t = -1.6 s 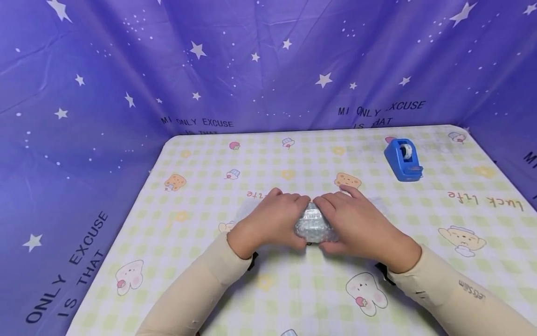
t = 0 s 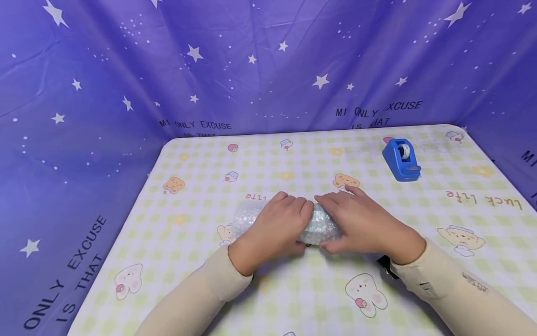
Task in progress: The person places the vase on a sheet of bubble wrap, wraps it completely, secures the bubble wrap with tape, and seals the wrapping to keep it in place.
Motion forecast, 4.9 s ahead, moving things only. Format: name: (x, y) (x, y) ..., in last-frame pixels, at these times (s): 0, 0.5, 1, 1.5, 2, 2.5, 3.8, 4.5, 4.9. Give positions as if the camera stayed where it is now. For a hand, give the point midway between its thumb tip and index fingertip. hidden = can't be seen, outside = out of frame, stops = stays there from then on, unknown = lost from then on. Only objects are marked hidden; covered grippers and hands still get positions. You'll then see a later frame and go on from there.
vase rolled in clear bubble wrap: (310, 222) (311, 221) (309, 220) (311, 221) (310, 218) (311, 216) (311, 213) stops
left hand: (311, 228) (311, 223) (311, 221) (312, 224) (317, 219) (315, 217) (317, 211) (312, 214) (313, 210)
right hand: (327, 223) (325, 221) (325, 221) (326, 221) (327, 218) (325, 215) (327, 209) stops

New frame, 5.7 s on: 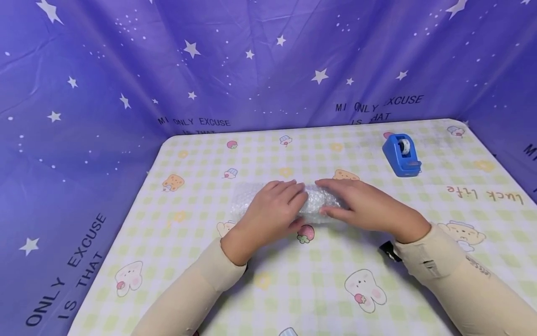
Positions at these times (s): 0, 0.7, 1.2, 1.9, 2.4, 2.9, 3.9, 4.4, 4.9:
right hand: (326, 197) (325, 185) (326, 183) (335, 176) (428, 150) (425, 158) stops

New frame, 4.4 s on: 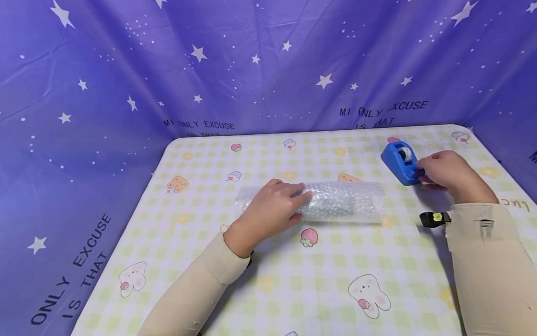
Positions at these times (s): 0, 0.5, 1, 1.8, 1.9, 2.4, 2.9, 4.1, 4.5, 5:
strip of clear tape: hidden hidden hidden hidden hidden (414, 180) (389, 163) (312, 198) (313, 197) (316, 202)
right hand: (432, 164) (432, 164) (430, 170) (431, 170) (431, 170) (426, 178) (395, 165) (326, 204) (326, 208) (332, 212)

